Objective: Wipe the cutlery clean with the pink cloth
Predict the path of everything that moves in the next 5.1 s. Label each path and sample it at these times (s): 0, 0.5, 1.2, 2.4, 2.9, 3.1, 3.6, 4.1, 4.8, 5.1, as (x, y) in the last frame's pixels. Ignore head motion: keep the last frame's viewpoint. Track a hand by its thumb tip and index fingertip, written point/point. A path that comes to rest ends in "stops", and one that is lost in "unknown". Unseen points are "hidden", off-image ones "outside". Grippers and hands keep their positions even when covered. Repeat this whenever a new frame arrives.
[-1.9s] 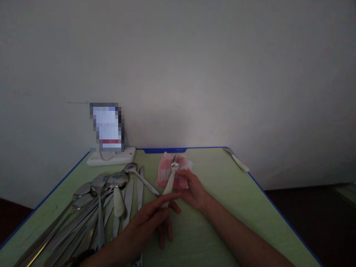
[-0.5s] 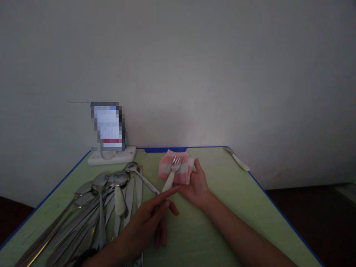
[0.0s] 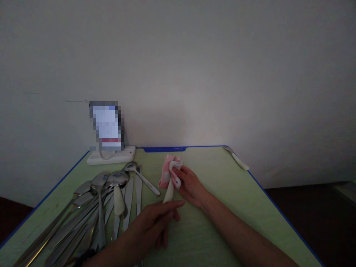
small fork with white handle: (170, 188) (172, 189) (173, 189) (176, 186) (175, 190) (175, 191) (174, 196) (175, 197) (174, 193) (171, 176)
left hand: (173, 210)/(184, 203) (175, 217)/(185, 218) (176, 220)/(184, 224) (173, 213)/(184, 203) (180, 219)/(178, 219) (180, 221)/(176, 223) (179, 230)/(178, 232) (179, 231)/(179, 233) (178, 226)/(179, 225) (172, 208)/(174, 198)
right hand: (172, 169)/(171, 165) (172, 173)/(172, 166) (173, 166)/(171, 165) (175, 163)/(174, 165) (172, 166)/(170, 164) (172, 168)/(170, 167) (169, 175)/(170, 171) (170, 170)/(168, 168) (172, 167)/(168, 166) (176, 162)/(172, 163)

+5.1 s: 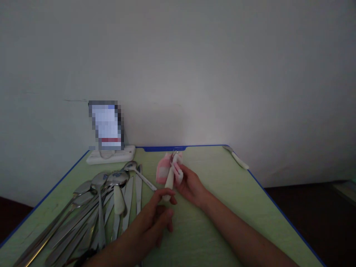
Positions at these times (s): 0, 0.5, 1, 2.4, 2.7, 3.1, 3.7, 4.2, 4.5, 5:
left hand: (173, 207)/(174, 197) (173, 213)/(172, 189) (171, 218)/(173, 189) (170, 215)/(175, 191) (169, 211)/(170, 186) (170, 214)/(177, 197) (170, 206)/(175, 208) (165, 195)/(161, 199) (166, 196)/(162, 192) (169, 198)/(164, 200)
right hand: (176, 161)/(172, 162) (180, 162)/(167, 168) (184, 157)/(173, 162) (185, 157)/(173, 157) (192, 155)/(174, 160) (177, 163)/(171, 166) (173, 167)/(167, 168) (177, 163)/(174, 170) (174, 171)/(168, 171) (177, 165)/(170, 170)

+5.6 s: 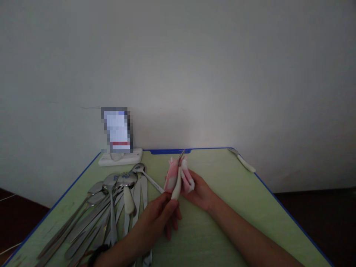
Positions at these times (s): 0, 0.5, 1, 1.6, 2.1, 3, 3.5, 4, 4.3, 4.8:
small fork with white handle: (179, 177) (182, 182) (183, 185) (180, 183) stops
pink and white striped cloth: (180, 176) (184, 177) (186, 170) (182, 180) (180, 180) (179, 177) (179, 180) (179, 181) (179, 181) (183, 184)
left hand: (178, 198)/(179, 211) (179, 201)/(178, 213) (182, 204)/(177, 219) (178, 200)/(180, 219) (176, 198)/(181, 217) (180, 203)/(177, 213) (181, 201)/(176, 214) (180, 199)/(177, 211) (179, 199)/(175, 211) (187, 225)/(176, 255)
right hand: (183, 167)/(177, 169) (185, 169)/(182, 172) (189, 160)/(184, 159) (182, 170)/(177, 178) (181, 168)/(173, 177) (183, 168)/(179, 172) (179, 176)/(177, 178) (179, 175)/(174, 176) (178, 176)/(176, 180) (179, 176)/(179, 181)

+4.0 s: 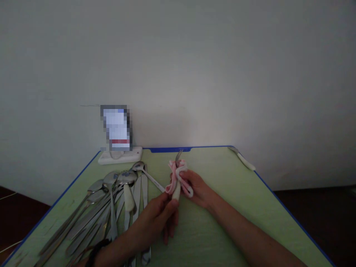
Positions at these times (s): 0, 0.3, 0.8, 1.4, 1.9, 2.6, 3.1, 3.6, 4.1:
small fork with white handle: (178, 178) (178, 177) (180, 179) (186, 142) (183, 158) (173, 155) (175, 146) (174, 125) (165, 133)
pink and white striped cloth: (179, 179) (179, 179) (183, 182) (195, 154) (189, 158) (174, 157) (179, 149) (199, 135) (189, 138)
left hand: (180, 197)/(177, 209) (179, 197)/(175, 209) (187, 222)/(176, 252) (168, 130)/(154, 166) (167, 134)/(155, 157) (167, 141)/(154, 163) (162, 133)/(151, 151) (146, 103)/(143, 129) (169, 135)/(167, 129)
right hand: (179, 173)/(174, 174) (178, 174)/(176, 178) (180, 174)/(179, 179) (187, 152)/(183, 151) (195, 167)/(197, 164) (163, 164)/(174, 164) (173, 158)/(177, 153) (184, 147)/(188, 142) (174, 149)/(174, 143)

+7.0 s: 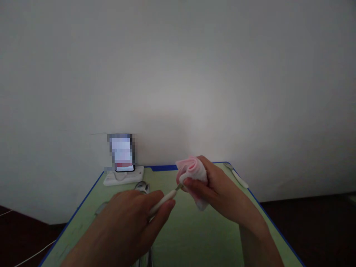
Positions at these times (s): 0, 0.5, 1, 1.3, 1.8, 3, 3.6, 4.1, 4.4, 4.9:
small fork with white handle: (171, 194) (176, 215) (176, 204) (178, 188) (194, 175) (181, 171) (184, 178) (172, 199) (171, 190) (178, 176)
pink and white striped cloth: (192, 178) (197, 212) (192, 200) (197, 172) (210, 149) (190, 158) (196, 158) (192, 197) (194, 182) (195, 156)
left hand: (170, 202)/(158, 220) (180, 216)/(173, 224) (181, 207)/(174, 211) (177, 196)/(168, 203) (195, 183)/(194, 196) (182, 174)/(182, 189) (188, 181)/(184, 199) (172, 202)/(160, 218) (174, 193)/(160, 211) (183, 177)/(180, 193)
right hand: (184, 178)/(183, 171) (190, 220)/(196, 219) (189, 204)/(189, 204) (188, 175)/(183, 169) (222, 145)/(205, 146) (194, 154)/(190, 161) (188, 157)/(188, 161) (195, 206)/(193, 202) (192, 185)/(190, 185) (195, 150)/(191, 168)

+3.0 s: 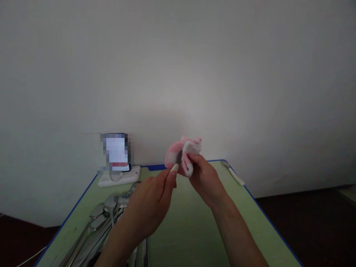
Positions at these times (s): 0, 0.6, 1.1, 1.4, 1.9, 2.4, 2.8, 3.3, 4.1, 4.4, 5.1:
small fork with white handle: (175, 169) (177, 176) (165, 198) (164, 188) (171, 174) (166, 182) (162, 200) (162, 177) (165, 175) stops
pink and white striped cloth: (183, 156) (189, 156) (186, 195) (188, 180) (187, 154) (186, 172) (187, 202) (183, 166) stops
left hand: (175, 172)/(176, 187) (181, 180)/(178, 197) (165, 201)/(154, 217) (166, 191)/(152, 210) (175, 175)/(173, 192) (167, 184)/(159, 198) (164, 197)/(145, 216) (164, 180)/(150, 199) (167, 179)/(157, 195) stops
right hand: (187, 152)/(184, 159) (181, 155)/(182, 159) (189, 204)/(187, 201) (185, 183)/(183, 183) (187, 147)/(184, 166) (181, 175)/(177, 180) (185, 204)/(189, 209) (178, 165)/(174, 170) (177, 159)/(170, 168) stops

